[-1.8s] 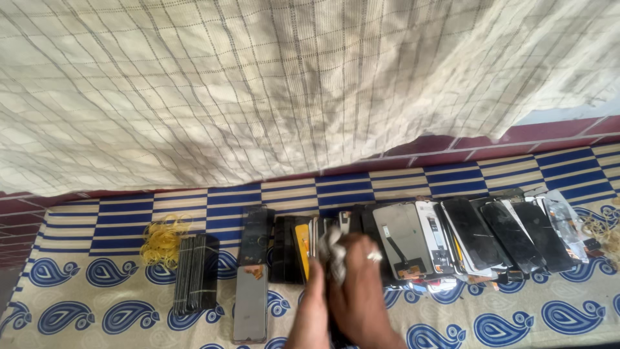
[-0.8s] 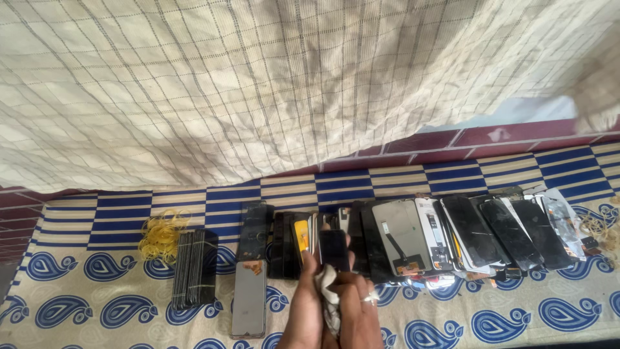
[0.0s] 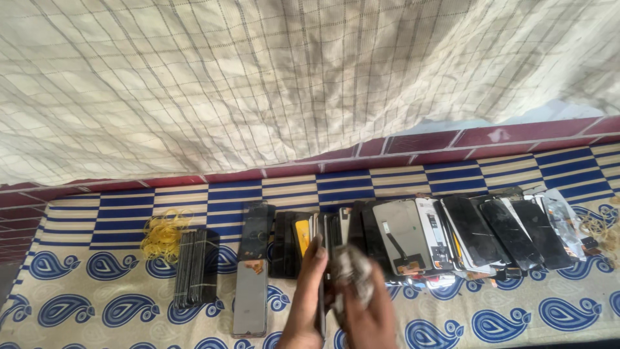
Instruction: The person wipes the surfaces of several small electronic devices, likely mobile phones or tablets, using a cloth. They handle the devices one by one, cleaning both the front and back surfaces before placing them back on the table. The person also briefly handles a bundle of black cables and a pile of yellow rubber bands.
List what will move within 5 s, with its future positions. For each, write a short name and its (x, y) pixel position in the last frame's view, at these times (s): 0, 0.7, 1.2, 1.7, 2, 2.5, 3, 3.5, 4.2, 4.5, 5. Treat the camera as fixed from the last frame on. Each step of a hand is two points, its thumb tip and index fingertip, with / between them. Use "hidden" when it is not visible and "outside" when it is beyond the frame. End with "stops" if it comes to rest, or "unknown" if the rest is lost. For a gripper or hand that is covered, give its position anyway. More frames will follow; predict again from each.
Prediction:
stained white cloth: (351, 274) (310, 304) (305, 320) (380, 254) (341, 268) (346, 274) (351, 271) (357, 272) (364, 230) (393, 217) (399, 225)
phone screen with gray back and short black cable: (322, 286) (322, 263) (302, 265) (314, 268) (305, 275) (249, 293) (252, 290) (256, 287) (256, 294) stops
phone screen with silver back and long black cable: (358, 230) (358, 230) (358, 230) (358, 230) (358, 230) (358, 230) (358, 230) (358, 230) (358, 230) (358, 230) (375, 227)
left hand: (317, 253)/(317, 239) (299, 262)/(326, 241) (286, 247)/(316, 233) (289, 244)/(293, 239) (318, 263)/(313, 252) (254, 288)/(239, 266) (274, 303)/(232, 269) (272, 306)/(246, 257) (359, 234)/(352, 216) (361, 238)/(356, 225) (367, 243)/(365, 237)
right hand: (344, 281)/(348, 255) (318, 303)/(320, 296) (304, 319)/(300, 302) (376, 255)/(375, 239) (340, 274)/(336, 261) (339, 276)/(336, 264) (344, 274)/(341, 264) (351, 272)/(348, 264) (364, 229)/(360, 220) (392, 216)/(391, 206) (397, 219)/(396, 214)

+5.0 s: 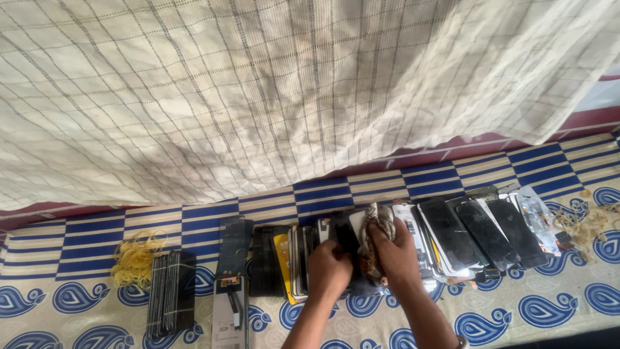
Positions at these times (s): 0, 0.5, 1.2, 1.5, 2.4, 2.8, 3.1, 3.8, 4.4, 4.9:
stained white cloth: (376, 233) (357, 244) (324, 258) (303, 280) (333, 238) (318, 241) (312, 286) (369, 265) (305, 303) (329, 249)
phone screen with silver back and long black cable: (347, 242) (330, 255) (316, 268) (315, 257) (324, 284) (316, 289) (307, 263) (313, 278) (293, 270) (313, 289)
left hand: (345, 253)/(344, 247) (323, 252)/(323, 243) (291, 251)/(319, 252) (272, 254)/(325, 247) (303, 272)/(336, 261) (300, 267)/(338, 254) (280, 257)/(327, 246) (286, 266)/(307, 248) (275, 262)/(319, 262) (298, 270)/(328, 259)
right hand: (373, 227)/(373, 222) (350, 243)/(348, 232) (327, 272)/(327, 254) (316, 302)/(308, 261) (338, 259)/(341, 239) (325, 262)/(328, 232) (320, 309)/(323, 267) (363, 267)/(361, 252) (312, 320)/(307, 295) (335, 277)/(336, 243)

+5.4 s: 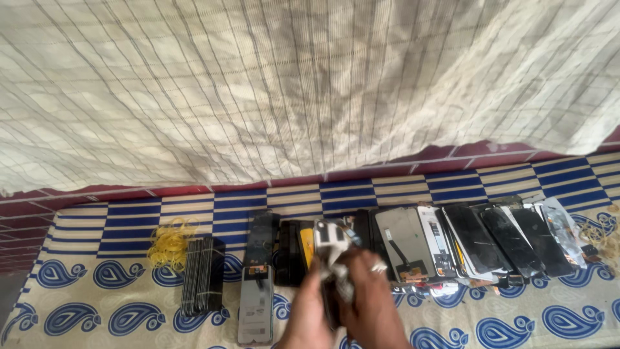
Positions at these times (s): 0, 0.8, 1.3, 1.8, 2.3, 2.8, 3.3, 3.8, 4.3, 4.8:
stained white cloth: (337, 267) (370, 250) (362, 246) (382, 269) (344, 269) (321, 233) (286, 220) (244, 248) (279, 226) (306, 222)
phone screen with silver back and long black cable: (330, 262) (326, 264) (335, 268) (337, 274) (335, 291) (311, 257) (276, 249) (226, 261) (263, 234) (292, 236)
left hand: (313, 259)/(339, 255) (310, 245)/(327, 232) (328, 259)/(346, 234) (338, 266)/(312, 241) (329, 274)/(336, 257) (301, 245)/(307, 222) (267, 243)/(267, 216) (223, 254)/(219, 229) (261, 232)/(259, 206) (287, 229)/(292, 206)
right hand: (345, 294)/(341, 259) (379, 244)/(370, 222) (362, 250)/(363, 234) (377, 271)/(377, 265) (348, 288)/(349, 262) (323, 243)/(327, 238) (282, 235)/(290, 228) (244, 265)/(246, 253) (276, 240)/(283, 229) (301, 235)/(309, 225)

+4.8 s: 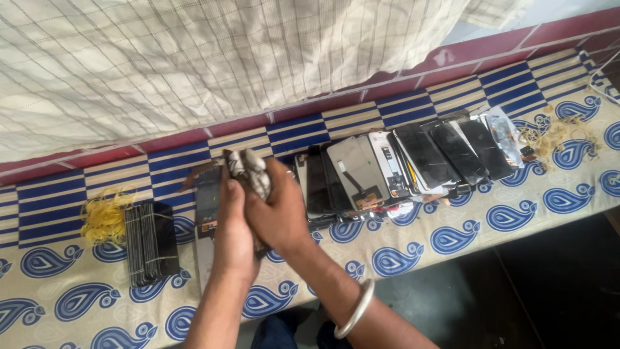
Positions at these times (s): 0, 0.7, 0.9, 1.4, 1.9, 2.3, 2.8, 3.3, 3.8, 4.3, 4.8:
stained white cloth: (251, 172) (251, 183) (276, 171) (293, 174) (294, 183) (307, 170) (317, 190) (327, 186) (307, 202) stops
phone screen with silver back and long black cable: (239, 189) (237, 199) (260, 211) (278, 220) (276, 217) (292, 240) (262, 226) (262, 234) (228, 241) (214, 258) (215, 249)
left hand: (229, 182)/(235, 158) (226, 180)/(252, 163) (243, 195)/(254, 166) (252, 200)/(286, 177) (248, 194)/(286, 172) (293, 223)/(290, 199) (255, 216)/(245, 191) (238, 213)/(276, 212) (232, 230)/(220, 211) (213, 253)/(204, 233) (233, 255)/(180, 236)
right hand: (248, 186)/(255, 175) (253, 199)/(261, 191) (275, 186)/(283, 178) (293, 193)/(296, 170) (294, 203)/(299, 177) (304, 183)/(313, 163) (313, 188)/(311, 172) (327, 188)/(327, 172) (302, 204)/(298, 196) stops

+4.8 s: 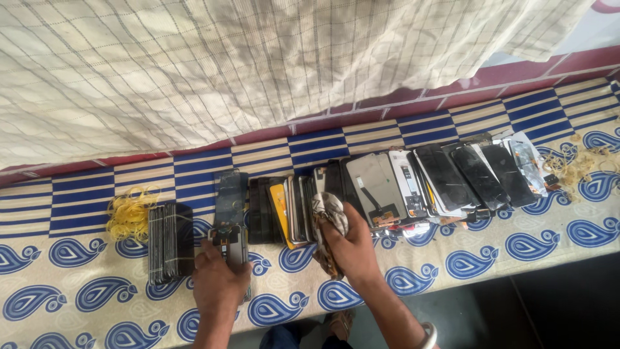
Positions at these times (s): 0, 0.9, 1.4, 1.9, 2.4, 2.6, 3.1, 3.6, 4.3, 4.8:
stained white cloth: (328, 221) (349, 219) (382, 215) (407, 212) (409, 214) (389, 212) (326, 238) (329, 210) (323, 235) (345, 202)
phone screen with gray back and diagonal cable: (377, 189) (377, 189) (377, 189) (385, 190) (368, 189) (357, 200) (326, 208) (318, 227) (310, 218) (328, 238)
left hand: (249, 265)/(199, 242) (330, 209)/(332, 200) (351, 212)/(345, 201) (379, 208)/(367, 198) (354, 217)/(346, 197) (340, 209)/(348, 201) (309, 200)/(315, 185) (309, 218)/(320, 199) (297, 201)/(324, 200) (305, 211)/(336, 211)
right hand: (323, 221)/(321, 209) (345, 220)/(343, 209) (378, 216)/(384, 208) (405, 213)/(416, 202) (409, 211)/(408, 203) (396, 214)/(408, 202) (325, 252)/(325, 233) (332, 219)/(333, 205) (323, 247)/(321, 234) (343, 219)/(346, 205)

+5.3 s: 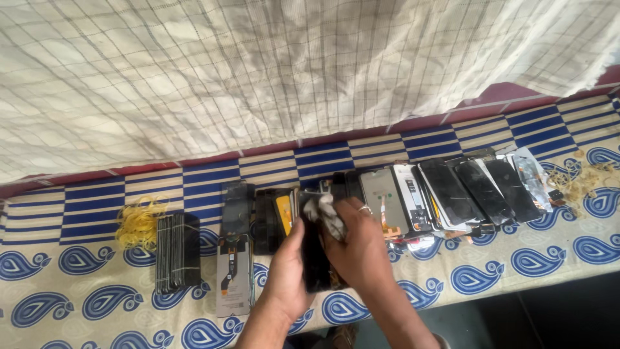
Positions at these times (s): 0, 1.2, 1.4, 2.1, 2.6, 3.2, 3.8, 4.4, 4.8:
stained white cloth: (325, 214) (324, 188) (297, 204) (266, 192) (275, 197) (309, 180) (313, 197) (337, 195) (302, 222)
phone screen with gray back and diagonal cable: (317, 242) (306, 216) (281, 215) (262, 231) (271, 233) (314, 251) (311, 237) (307, 221) (296, 227)
left hand: (296, 219)/(325, 219) (300, 200)/(304, 170) (279, 198)/(281, 167) (241, 227)/(265, 192) (252, 224)/(285, 197) (291, 222)/(312, 196) (293, 222)/(301, 191) (309, 211)/(277, 179) (278, 201)/(314, 200)
right hand: (328, 228)/(329, 213) (326, 201)/(326, 183) (301, 225)/(291, 202) (277, 213)/(269, 188) (289, 220)/(279, 197) (319, 199)/(312, 178) (323, 218)/(320, 194) (350, 203)/(346, 185) (312, 244)/(302, 214)

